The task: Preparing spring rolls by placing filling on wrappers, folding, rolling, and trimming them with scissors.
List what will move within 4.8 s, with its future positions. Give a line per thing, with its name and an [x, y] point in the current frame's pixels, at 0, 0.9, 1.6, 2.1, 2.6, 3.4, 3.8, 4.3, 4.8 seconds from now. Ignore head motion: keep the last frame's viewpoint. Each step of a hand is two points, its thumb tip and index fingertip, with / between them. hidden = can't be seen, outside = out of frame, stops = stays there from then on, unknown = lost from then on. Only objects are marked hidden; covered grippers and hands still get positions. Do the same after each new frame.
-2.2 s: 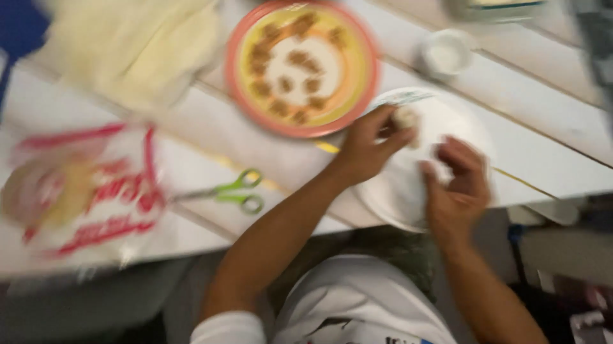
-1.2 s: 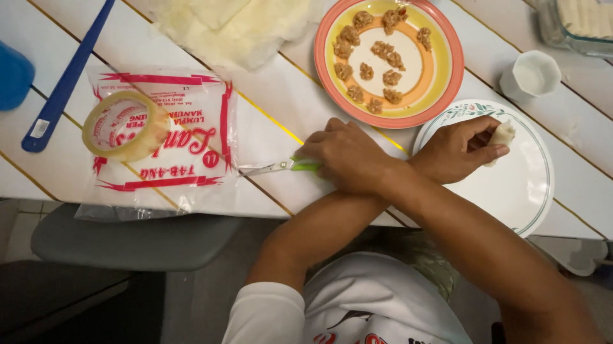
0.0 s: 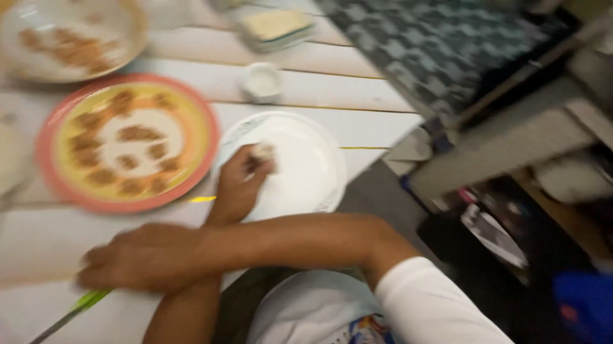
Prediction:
green-handled scissors: [79, 307] [282, 246] [382, 202] [382, 194] [372, 202] [369, 209] [382, 179] [386, 158] [392, 166]
rolled spring roll: [262, 155] [207, 192] [331, 165] [336, 179] [337, 189] [334, 193] [336, 194] [334, 191] [335, 185]
left hand: [272, 163]/[270, 150] [213, 196]/[207, 185] [333, 172]/[339, 162] [339, 185]/[344, 179] [341, 194]/[346, 189] [339, 198]/[346, 194] [339, 199]/[349, 191] [338, 198]/[351, 172] [336, 193]/[338, 182]
right hand: [115, 283]/[88, 286] [293, 278]/[268, 264] [382, 234]/[363, 216] [386, 230]/[373, 204] [390, 238]/[367, 216] [392, 245]/[364, 223] [388, 219]/[365, 192] [346, 191]/[361, 159] [349, 187]/[369, 160]

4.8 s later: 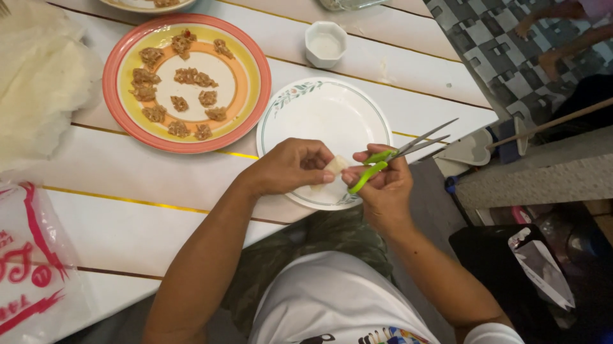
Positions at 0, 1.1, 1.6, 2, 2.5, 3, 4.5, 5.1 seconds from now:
green-handled scissors: [395, 156] [361, 197] [361, 196] [360, 195] [360, 194] [358, 197] [389, 120] [339, 131]
rolled spring roll: [331, 172] [329, 171] [329, 171] [329, 171] [330, 171] [329, 171] [318, 149] [319, 148]
left hand: [331, 180]/[335, 168] [334, 177]/[342, 171] [335, 180]/[342, 172] [336, 180]/[341, 173] [334, 179]/[342, 173] [333, 177]/[341, 173] [321, 150]/[324, 133] [321, 152]/[318, 131]
right hand: [346, 176]/[371, 148] [373, 244]/[351, 213] [366, 236]/[353, 210] [365, 234]/[352, 211] [366, 234]/[350, 211] [359, 235]/[348, 214] [394, 153]/[402, 135] [370, 145]/[366, 139]

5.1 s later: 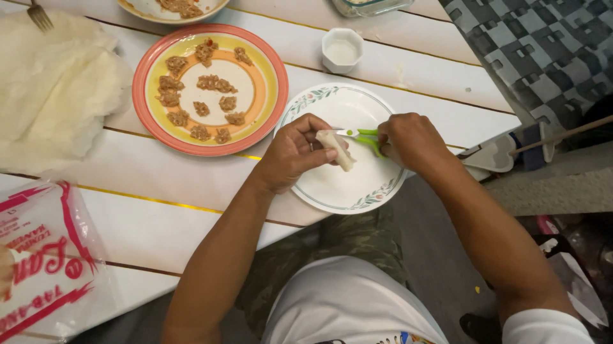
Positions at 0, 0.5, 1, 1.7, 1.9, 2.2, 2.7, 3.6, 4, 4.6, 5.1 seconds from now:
green-handled scissors: [356, 135] [354, 136] [359, 126] [364, 151] [347, 157] [342, 160] [341, 158] [342, 160] [363, 139] [350, 142] hidden
rolled spring roll: [336, 150] [334, 143] [322, 129] [317, 117] [316, 116] [313, 117] [315, 118] [314, 119] [312, 121] [323, 126] [330, 133]
left hand: [339, 154]/[336, 133] [333, 144]/[329, 128] [317, 128]/[315, 108] [308, 118]/[303, 103] [307, 119]/[301, 104] [304, 118]/[299, 103] [307, 120]/[302, 106] [307, 120]/[302, 106] [304, 121]/[299, 107] [315, 127]/[310, 113] [328, 137]/[322, 121]
right hand: [388, 149]/[383, 142] [386, 148]/[382, 139] [381, 151]/[384, 140] [356, 186]/[343, 166] [347, 197]/[330, 173] [341, 203]/[324, 175] [333, 197]/[326, 173] [325, 197]/[328, 178] [360, 178]/[375, 155] [379, 170]/[380, 167] [335, 147]/[337, 126]

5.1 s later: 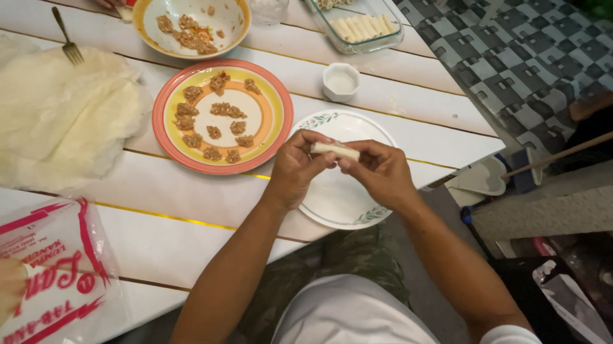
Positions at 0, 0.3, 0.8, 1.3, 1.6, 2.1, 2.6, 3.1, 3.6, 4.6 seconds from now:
rolled spring roll: [335, 151] [341, 153] [345, 158] [347, 161] [351, 163] [349, 161] [350, 167] [349, 165] [350, 166] [355, 166]
left hand: [334, 154]/[328, 140] [340, 158]/[332, 144] [347, 164]/[350, 150] [345, 164]/[353, 148] [350, 167]/[358, 154] [345, 164]/[353, 152] [349, 169]/[356, 161] [351, 173]/[354, 152] [354, 175]/[352, 140] [353, 172]/[348, 153]
right hand: [340, 163]/[341, 145] [345, 159]/[349, 144] [348, 162]/[349, 150] [349, 165]/[349, 155] [353, 168]/[358, 154] [358, 168]/[359, 153] [356, 169]/[356, 158] [356, 168]/[356, 158] [356, 171]/[357, 161] [362, 169]/[364, 161]

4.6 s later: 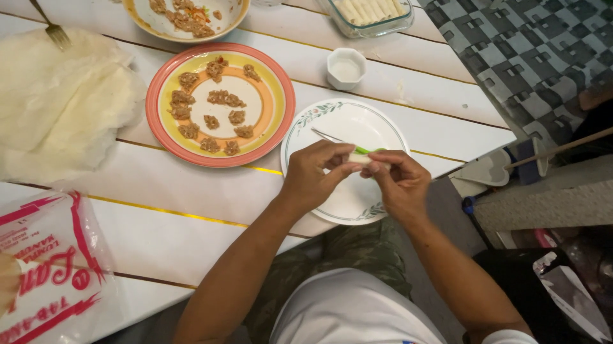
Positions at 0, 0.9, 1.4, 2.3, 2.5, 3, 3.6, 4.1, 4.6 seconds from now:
rolled spring roll: [360, 161] [357, 168] [366, 170] stops
left hand: [358, 167]/[354, 147] [361, 173]/[367, 154] [366, 180]/[372, 154] [362, 172]/[370, 159] [368, 179]/[374, 166] [366, 180]/[371, 148] [364, 178]/[371, 167] [362, 176]/[368, 165] [361, 180]/[366, 147]
right hand: [368, 164]/[370, 155] [360, 173]/[360, 163] [364, 181]/[371, 167] [373, 176]/[378, 163] [368, 178]/[372, 166] [370, 177]/[377, 155] [366, 178]/[369, 166] [364, 185]/[380, 147] [368, 178]/[377, 149]

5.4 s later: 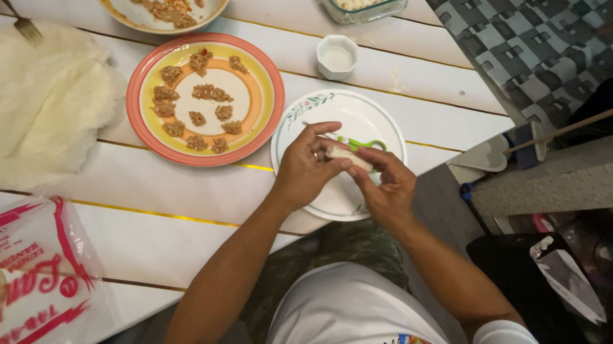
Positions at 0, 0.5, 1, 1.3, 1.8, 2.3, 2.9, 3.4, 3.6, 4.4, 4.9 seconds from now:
rolled spring roll: [350, 159] [343, 151] [340, 145] [334, 142] [332, 142] [331, 141] [332, 142] [332, 139] [332, 139] [344, 149] [350, 149]
left hand: [350, 163]/[338, 123] [344, 155]/[329, 116] [342, 151]/[326, 117] [337, 147]/[318, 113] [337, 145]/[320, 113] [333, 145]/[317, 112] [338, 150]/[323, 114] [335, 145]/[330, 122] [333, 143]/[331, 129] [347, 152]/[347, 137] [355, 159]/[354, 132]
right hand: [351, 168]/[361, 149] [340, 166]/[355, 135] [341, 155]/[353, 128] [356, 136]/[362, 113] [334, 64]/[334, 55] [354, 68]/[366, 78] [342, 115]/[324, 127] [354, 142]/[339, 120] [337, 155]/[335, 125] [343, 156]/[345, 141] [350, 157]/[349, 146]

